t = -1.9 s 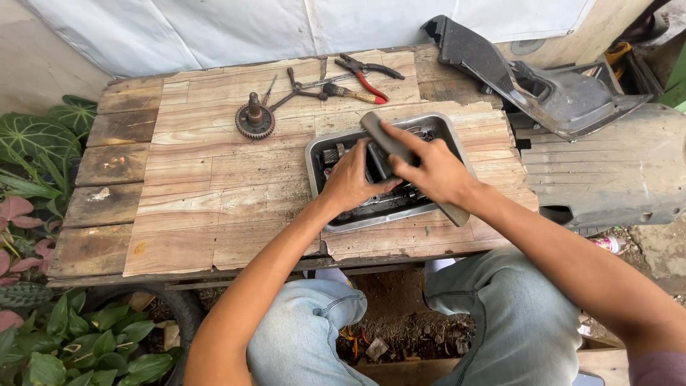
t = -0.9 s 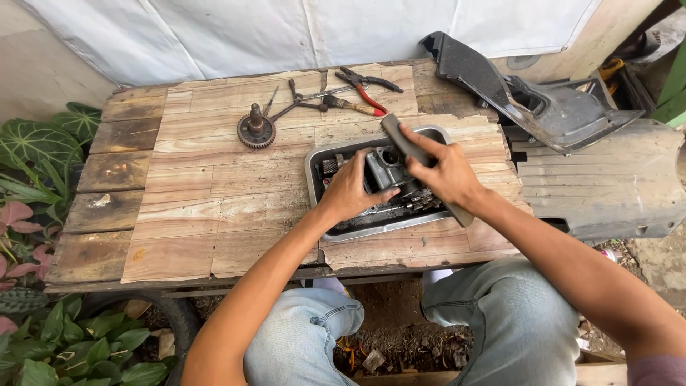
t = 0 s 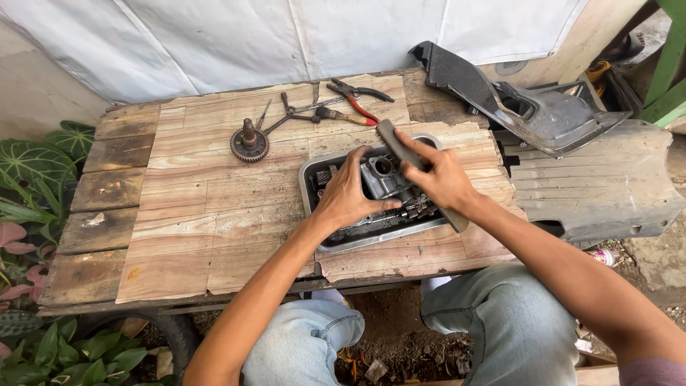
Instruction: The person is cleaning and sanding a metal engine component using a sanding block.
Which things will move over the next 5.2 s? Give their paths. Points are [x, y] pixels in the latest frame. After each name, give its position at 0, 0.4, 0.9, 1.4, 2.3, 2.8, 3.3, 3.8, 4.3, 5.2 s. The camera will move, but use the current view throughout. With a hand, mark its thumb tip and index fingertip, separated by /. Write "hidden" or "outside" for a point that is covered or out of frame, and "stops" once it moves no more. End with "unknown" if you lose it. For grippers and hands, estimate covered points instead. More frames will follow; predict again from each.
long dark sanding block: [422, 175] [412, 179] [412, 181] [411, 186] [416, 177] [416, 182] [424, 179] [417, 178] [417, 176] [410, 188]
left hand: [399, 201]/[369, 146] [391, 199]/[371, 155] stops
right hand: [401, 167]/[394, 133] [392, 172]/[381, 141] [394, 173]/[383, 143] [391, 179]/[380, 148] [391, 178]/[381, 147] [393, 184]/[380, 152] [401, 179]/[386, 151] [395, 177]/[380, 148] stops

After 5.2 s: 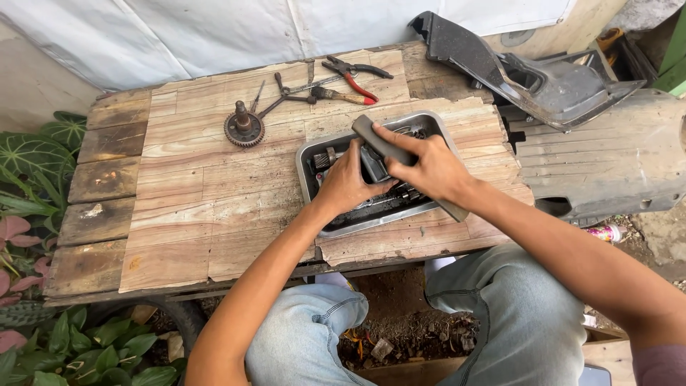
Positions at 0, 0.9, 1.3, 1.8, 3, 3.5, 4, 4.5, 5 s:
long dark sanding block: [409, 168] [413, 165] [397, 153] [403, 169] [390, 179] [397, 168] [410, 201] [400, 184] [410, 161]
right hand: [390, 159]/[379, 128] [385, 145]/[378, 124] [368, 133]/[365, 114] [378, 153]/[375, 124] [378, 170]/[381, 136] [379, 154]/[379, 122] [398, 198]/[402, 162] [391, 176]/[390, 149] [398, 167]/[391, 142]

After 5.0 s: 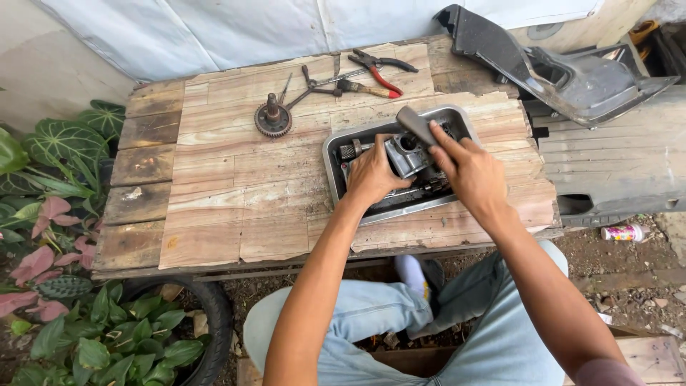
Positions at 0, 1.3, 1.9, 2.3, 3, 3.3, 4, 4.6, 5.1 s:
long dark sanding block: [442, 152] [434, 149] [429, 164] [435, 142] [427, 120] [424, 109] [444, 128] [449, 160] [441, 146]
left hand: [409, 179]/[391, 141] [410, 179]/[391, 143] [409, 178]/[387, 140] [406, 180]/[388, 141] [407, 178]/[388, 125] [407, 179]/[391, 129] [411, 180]/[395, 136] [418, 182]/[396, 129] [427, 174]/[397, 124]
right hand: [430, 158]/[424, 134] [425, 156]/[415, 131] [423, 158]/[412, 136] [426, 145]/[414, 121] [429, 134]/[409, 123] [428, 124]/[405, 116] [430, 142]/[431, 108] [453, 181]/[458, 149] [443, 169]/[450, 142]

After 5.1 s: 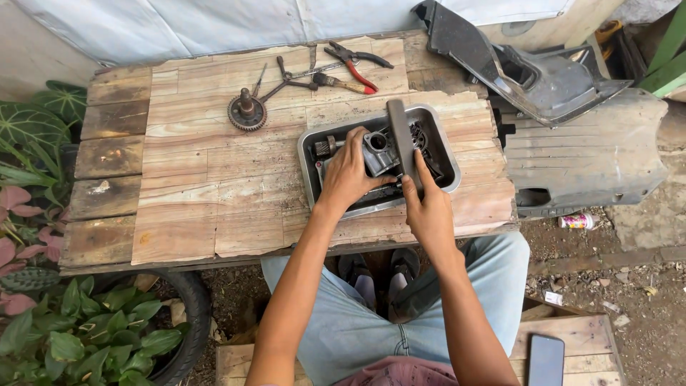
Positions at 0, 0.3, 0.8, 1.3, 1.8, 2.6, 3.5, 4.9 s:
long dark sanding block: [406, 158] [400, 184] [386, 164] [386, 175] [386, 172] [402, 152] [379, 156] [379, 153]
left hand: [395, 180]/[368, 131] [392, 179]/[365, 129] [380, 178]/[362, 134] [378, 178]/[364, 138] [378, 181]/[362, 139] [379, 180]/[363, 139] [381, 178]/[361, 137] [374, 181]/[359, 135]
right hand: [407, 181]/[415, 154] [398, 207]/[406, 175] [388, 188]/[394, 156] [385, 194]/[394, 168] [383, 195]/[393, 168] [399, 176]/[409, 151] [383, 177]/[390, 148] [379, 181]/[384, 147]

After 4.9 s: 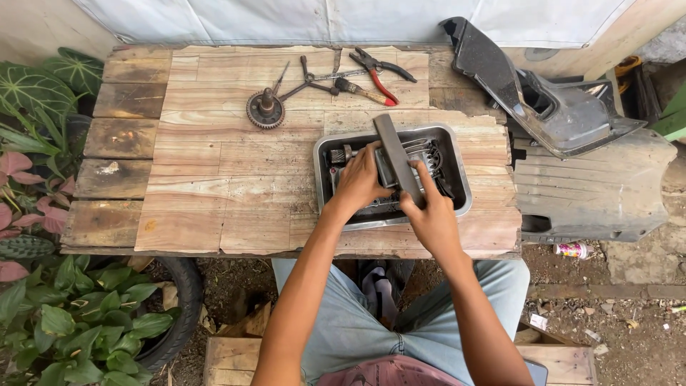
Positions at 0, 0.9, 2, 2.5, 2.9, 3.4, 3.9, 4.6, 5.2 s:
long dark sanding block: [402, 167] [430, 172] [426, 152] [409, 149] [416, 135] [411, 147] [407, 154] [413, 160] [429, 152]
grey metal engine component: [390, 166] [398, 164] [400, 171] [402, 171] [403, 168] [405, 173] [387, 176] stops
left hand: [390, 191]/[379, 144] [393, 190]/[379, 140] [403, 192]/[373, 150] [404, 193]/[380, 153] [405, 195]/[377, 154] [406, 195]/[385, 154] [402, 197]/[386, 159] [398, 191]/[390, 154] [402, 193]/[386, 143]
right hand: [400, 196]/[407, 162] [432, 190]/[434, 161] [435, 163]/[422, 143] [426, 147]/[405, 134] [426, 141]/[405, 126] [426, 153]/[406, 139] [380, 177]/[375, 150] [355, 188]/[366, 154] [386, 167]/[404, 147]

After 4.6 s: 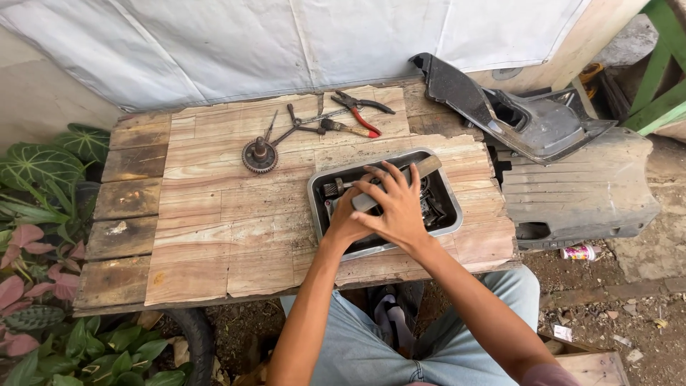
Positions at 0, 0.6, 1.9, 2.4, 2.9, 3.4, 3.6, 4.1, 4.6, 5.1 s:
long dark sanding block: [397, 183] [412, 175] [391, 165] [392, 161] [395, 158] [406, 158] [401, 165] [418, 156] [420, 174] [416, 181]
right hand: [346, 216]/[352, 183] [374, 193]/[389, 173] [360, 219]/[366, 190] [360, 205]/[366, 181] [357, 208]/[364, 184] [367, 203]/[373, 181] [370, 202]/[378, 181] [370, 192]/[383, 171] [365, 186]/[382, 174] [361, 181]/[381, 173]

